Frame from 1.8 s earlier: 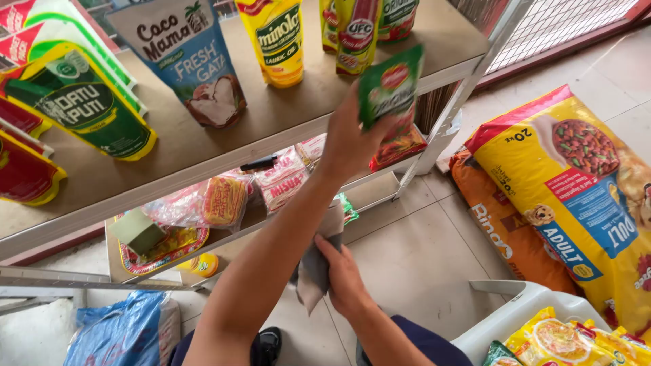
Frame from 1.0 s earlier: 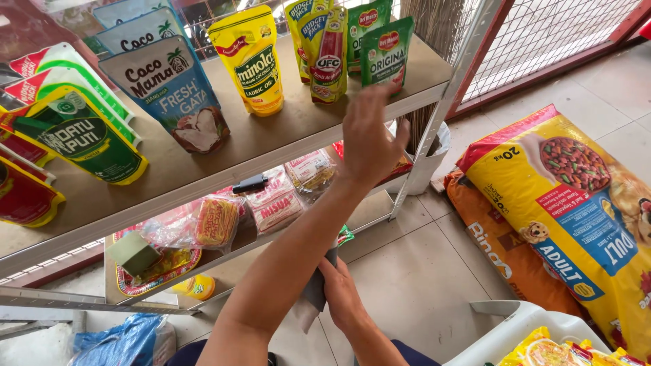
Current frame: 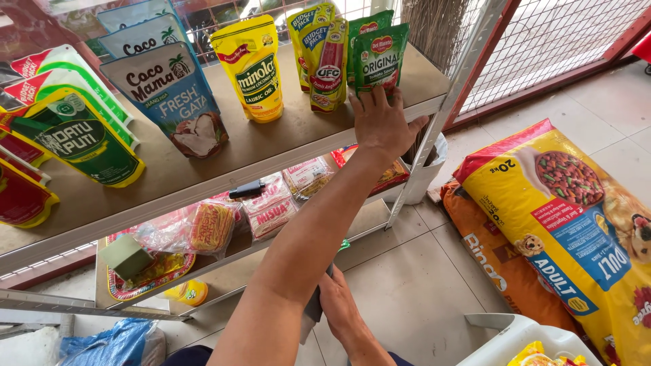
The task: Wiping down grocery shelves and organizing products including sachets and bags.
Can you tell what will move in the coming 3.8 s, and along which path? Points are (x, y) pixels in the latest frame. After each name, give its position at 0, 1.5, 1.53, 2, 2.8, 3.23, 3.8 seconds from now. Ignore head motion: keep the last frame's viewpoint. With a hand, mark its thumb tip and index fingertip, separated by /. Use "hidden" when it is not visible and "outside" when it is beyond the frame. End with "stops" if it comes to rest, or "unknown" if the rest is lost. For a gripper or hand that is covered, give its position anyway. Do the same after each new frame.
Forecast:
green Del Monte Original sauce pouch: (378, 61) hidden hidden hidden hidden (361, 101) (361, 101)
green Del Monte tomato paste sachet: hidden (328, 234) (328, 234) (328, 234) (330, 246) (327, 282) (320, 258)
gray and white cleaning cloth: (314, 305) outside outside outside (346, 318) (392, 273) (359, 253)
left hand: (425, 118)/(392, 87) (330, 279)/(325, 258) (332, 280)/(327, 259) (341, 277)/(330, 259) (329, 274)/(323, 243) (309, 308)/(322, 277) (317, 253)/(308, 229)
right hand: (315, 263)/(303, 256) outside outside unknown

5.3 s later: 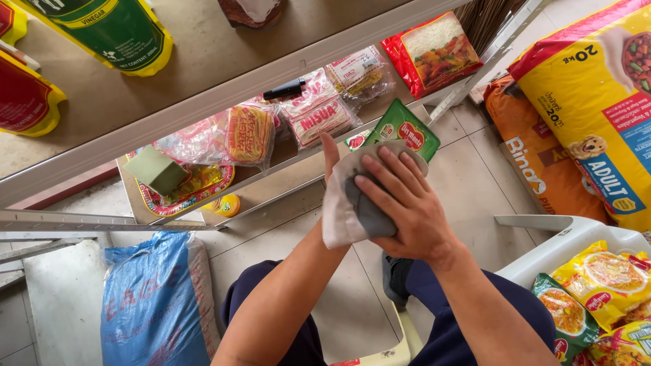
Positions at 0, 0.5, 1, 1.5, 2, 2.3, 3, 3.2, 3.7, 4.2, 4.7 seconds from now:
green Del Monte tomato paste sachet: (397, 142) (403, 141) (367, 175) (379, 147) (368, 148) (372, 147) (399, 141) (372, 155) (393, 147) (373, 156) (367, 171)
gray and white cleaning cloth: (361, 198) (371, 182) (393, 161) (362, 199) (375, 186) (357, 207) (357, 192) (378, 168) (348, 208) (378, 173) (398, 149)
left hand: (317, 138)/(398, 149) (322, 142)/(390, 132) (314, 141)/(396, 135) (297, 145)/(393, 143) (296, 138)/(395, 124) (299, 139)/(392, 141) (333, 137)/(392, 139) (332, 136)/(394, 129) (327, 131)/(392, 153) (334, 142)/(390, 145) (318, 134)/(399, 130)
right hand: (370, 218)/(364, 172) (377, 207)/(374, 156) (394, 178)/(417, 129) (378, 213)/(389, 160) (376, 214)/(381, 162) (364, 229)/(362, 179) (382, 197)/(381, 146) (380, 194)/(382, 144) (361, 221)/(357, 171) (381, 203)/(379, 154) (395, 167)/(414, 122)

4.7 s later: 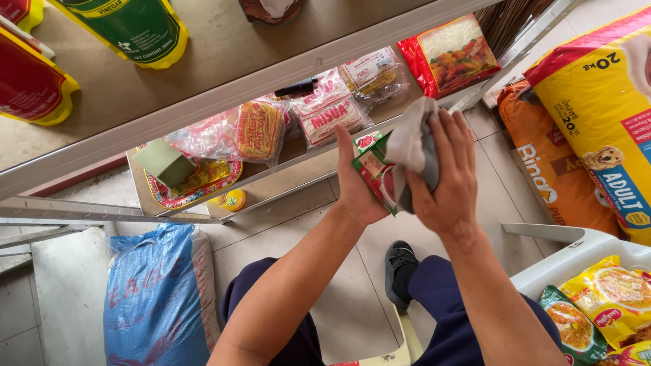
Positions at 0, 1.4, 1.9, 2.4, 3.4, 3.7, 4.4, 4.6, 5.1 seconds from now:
green Del Monte tomato paste sachet: (380, 169) (380, 137) (383, 147) (388, 138) (409, 142) (387, 140) (392, 156) (415, 136) (419, 143)
gray and white cleaning cloth: (414, 147) (389, 197) (415, 170) (377, 197) (370, 201) (382, 214) (428, 158) (382, 195) (365, 197)
left hand: (332, 128)/(416, 128) (299, 130)/(367, 112) (309, 130)/(398, 120) (316, 130)/(409, 137) (336, 126)/(406, 140) (309, 119)/(378, 111) (324, 125)/(417, 124) (343, 132)/(419, 135) (341, 136)/(404, 147)
right hand: (410, 166)/(433, 121) (395, 221)/(389, 180) (424, 179)/(430, 144) (396, 205)/(398, 161) (384, 210)/(374, 163) (393, 227)/(379, 186) (417, 171)/(440, 129) (390, 198)/(413, 144) (375, 220)/(386, 159)

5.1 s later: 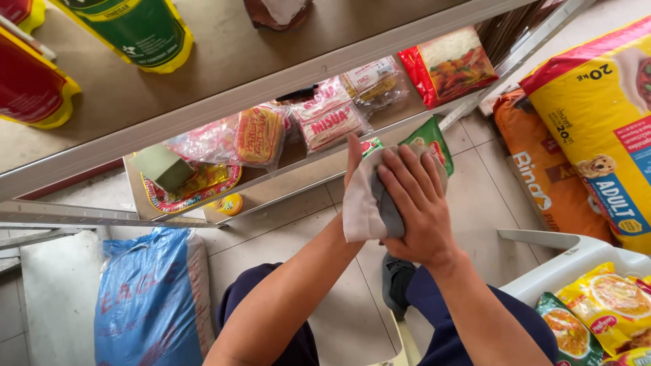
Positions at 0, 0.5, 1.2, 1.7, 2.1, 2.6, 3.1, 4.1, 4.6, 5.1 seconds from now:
green Del Monte tomato paste sachet: (424, 145) (378, 159) (404, 125) (406, 162) (430, 176) (402, 171) (407, 121) (427, 135) (423, 135) (382, 163)
gray and white cleaning cloth: (370, 198) (399, 168) (380, 186) (431, 158) (469, 165) (485, 161) (377, 182) (368, 190) (368, 191) (404, 164)
left hand: (345, 137)/(409, 150) (349, 137)/(422, 136) (322, 133)/(409, 129) (376, 145)/(418, 120) (449, 191)/(435, 135) (396, 143)/(394, 135) (343, 129)/(398, 131) (349, 131)/(415, 139) (341, 129)/(408, 136) (334, 130)/(420, 128)
right hand: (379, 222)/(392, 161) (387, 189)/(417, 137) (385, 206)/(388, 156) (415, 175)/(417, 145) (488, 159)/(453, 130) (502, 144)/(479, 127) (380, 209)/(393, 151) (377, 205)/(390, 156) (375, 212)/(377, 161) (397, 187)/(411, 137)

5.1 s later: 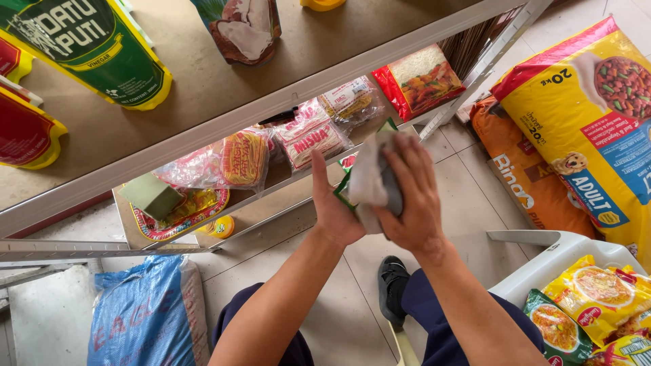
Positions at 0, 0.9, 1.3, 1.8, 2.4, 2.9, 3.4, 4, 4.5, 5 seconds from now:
green Del Monte tomato paste sachet: (356, 181) (385, 153) (388, 152) (385, 151) (362, 190) (364, 192) (361, 191) (357, 194) (353, 193) (377, 181)
gray and white cleaning cloth: (374, 181) (349, 210) (348, 208) (349, 208) (386, 172) (389, 167) (384, 178) (381, 177) (377, 178) (413, 167)
left hand: (309, 155)/(388, 147) (313, 151)/(379, 149) (318, 149)/(383, 154) (307, 148)/(384, 149) (316, 152)/(388, 142) (313, 154)/(387, 141) (322, 154)/(392, 144) (327, 159)/(397, 153) (320, 154)/(388, 150) (317, 150)/(391, 143)
right hand: (370, 203)/(378, 156) (356, 218)/(359, 173) (356, 223)/(357, 176) (354, 223)/(351, 178) (377, 192)/(397, 145) (380, 184)/(402, 135) (377, 193)/(403, 141) (371, 191)/(405, 141) (360, 194)/(401, 143) (402, 179)/(424, 136)

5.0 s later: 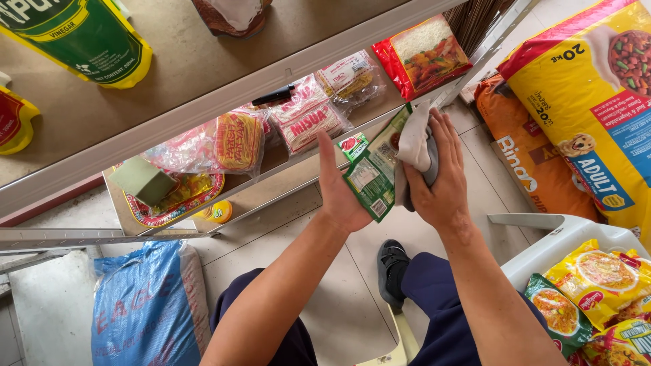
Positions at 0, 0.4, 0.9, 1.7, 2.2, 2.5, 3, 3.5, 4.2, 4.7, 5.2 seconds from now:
green Del Monte tomato paste sachet: (378, 166) (373, 182) (399, 145) (408, 178) outside outside outside outside outside outside outside
gray and white cleaning cloth: (417, 150) (401, 156) (411, 168) (473, 158) (478, 155) (471, 156) (469, 162) (462, 163) (458, 173) (468, 162) (452, 176)
left hand: (315, 133)/(394, 124) (331, 136)/(404, 129) (387, 164)/(396, 120) (406, 168)/(402, 153) outside outside outside outside outside outside outside
right hand: (404, 163)/(430, 117) (391, 170)/(425, 118) (399, 181)/(403, 149) (469, 145)/(469, 136) (492, 135)/(489, 131) (485, 138)/(480, 135) (475, 138)/(464, 137) (472, 142)/(459, 140) (461, 149)/(453, 147) (454, 152)/(440, 146) (449, 155)/(440, 146)

